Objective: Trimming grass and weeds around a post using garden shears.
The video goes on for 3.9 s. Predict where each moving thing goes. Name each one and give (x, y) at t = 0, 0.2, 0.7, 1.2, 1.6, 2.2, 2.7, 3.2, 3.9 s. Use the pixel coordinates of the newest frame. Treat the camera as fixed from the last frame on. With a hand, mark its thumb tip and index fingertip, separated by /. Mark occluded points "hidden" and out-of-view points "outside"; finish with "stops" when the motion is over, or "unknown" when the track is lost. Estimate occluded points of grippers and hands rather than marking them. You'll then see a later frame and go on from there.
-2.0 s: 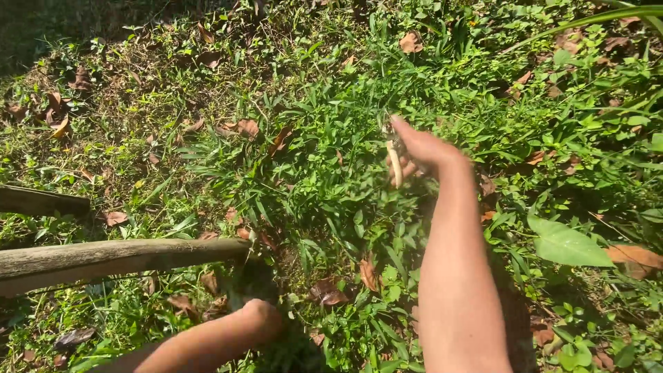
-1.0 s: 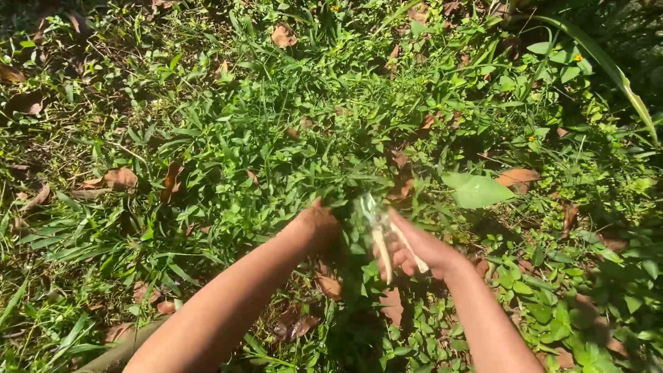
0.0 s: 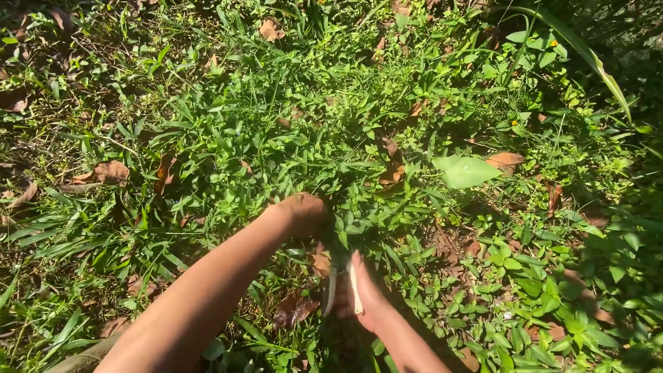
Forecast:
garden shears with cream handles: (343, 275) (336, 274) (336, 261) (323, 258) (325, 251) (330, 235) (330, 239) (328, 240) (339, 274)
bunch of green weeds: (350, 214) (336, 208) (327, 206) (318, 206) (315, 201) (306, 198) (298, 195) (288, 188) (271, 216)
left hand: (325, 230)/(317, 230) (316, 226)/(310, 227) (308, 219)/(303, 218) (309, 215)/(304, 213) (307, 205)/(302, 204) (304, 207)/(305, 204) (300, 205)/(300, 203) (289, 200)/(292, 198) (257, 197)/(271, 195)
right hand: (357, 250)/(329, 267) (345, 250)/(332, 278) (343, 236)/(331, 258) (328, 235)/(318, 257) (339, 228)/(324, 253) (345, 210)/(319, 242) (345, 211)/(319, 248) (335, 214)/(319, 257) (330, 259)/(358, 285)

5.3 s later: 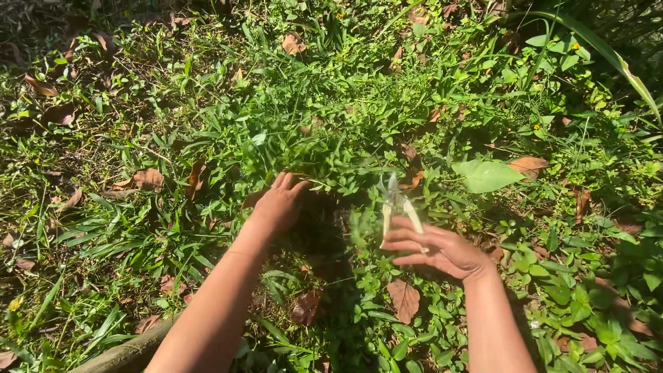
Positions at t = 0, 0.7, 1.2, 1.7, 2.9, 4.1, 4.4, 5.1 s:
garden shears with cream handles: (397, 207) (374, 212) (354, 230) (328, 253) (337, 253) (327, 250) (324, 255) (328, 221)
bunch of green weeds: (275, 161) (287, 184) (286, 174) (264, 172) stops
left hand: (303, 199)/(303, 177) (323, 219)/(320, 197) (311, 215)/(307, 198) (300, 217)/(309, 203) (289, 219)/(294, 213) (285, 224)/(281, 215) (284, 217)/(282, 206) (274, 195)/(276, 194)
right hand: (412, 231)/(390, 220) (374, 221)/(367, 214) (354, 253)/(363, 221) (332, 238)/(318, 255) (345, 226)/(328, 258) (324, 223)/(322, 264) (318, 235)/(327, 268) (333, 201)/(314, 231)

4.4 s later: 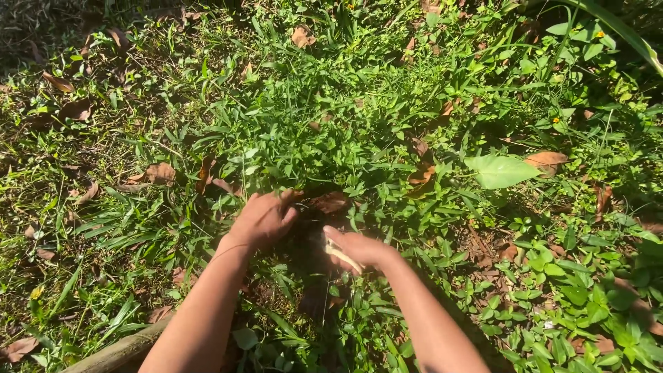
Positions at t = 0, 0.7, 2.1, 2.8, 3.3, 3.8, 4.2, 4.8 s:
garden shears with cream handles: (335, 250) (338, 216) (338, 211) (267, 220) (308, 289) (309, 242) (312, 257) (308, 255)
left hand: (293, 212)/(291, 200) (283, 190)/(285, 188) (253, 189)/(248, 185) (240, 170)/(230, 141) (277, 221)/(275, 187) (266, 225)/(273, 214) (263, 220)/(271, 212) (261, 223)/(269, 210)
right hand: (328, 229)/(338, 262) (343, 195)/(324, 226) (338, 189)/(333, 214) (254, 228)/(269, 240) (304, 280)/(324, 299) (306, 220)/(302, 257) (309, 234)/(310, 274) (306, 226)/(299, 258)

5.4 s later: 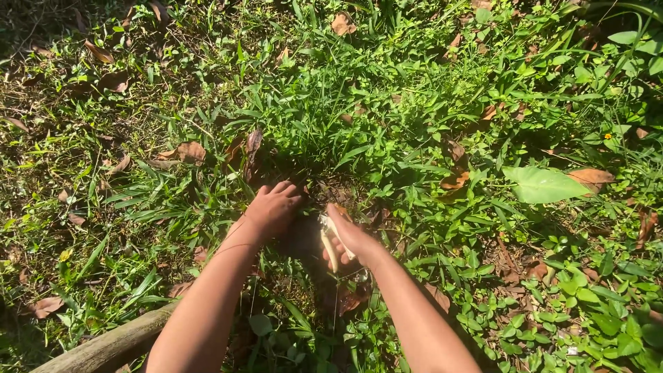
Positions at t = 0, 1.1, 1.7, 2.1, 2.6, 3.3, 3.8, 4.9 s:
garden shears with cream handles: (331, 235) (336, 235) (337, 240) (324, 266) (353, 218) (336, 205) (338, 198) (324, 201)
left hand: (289, 210)/(299, 198) (287, 209)/(296, 198) (282, 208)/(288, 197) (278, 216)/(276, 195) (297, 190)/(297, 166) (284, 188)/(287, 179) (283, 194)/(286, 183) (290, 206)/(279, 197)
right hand: (331, 209)/(323, 245) (333, 201)/(327, 244) (333, 208)/(332, 251) (314, 243)/(334, 275) (356, 194)/(348, 235) (325, 176)/(337, 216) (320, 173)/(340, 209) (312, 172)/(321, 207)

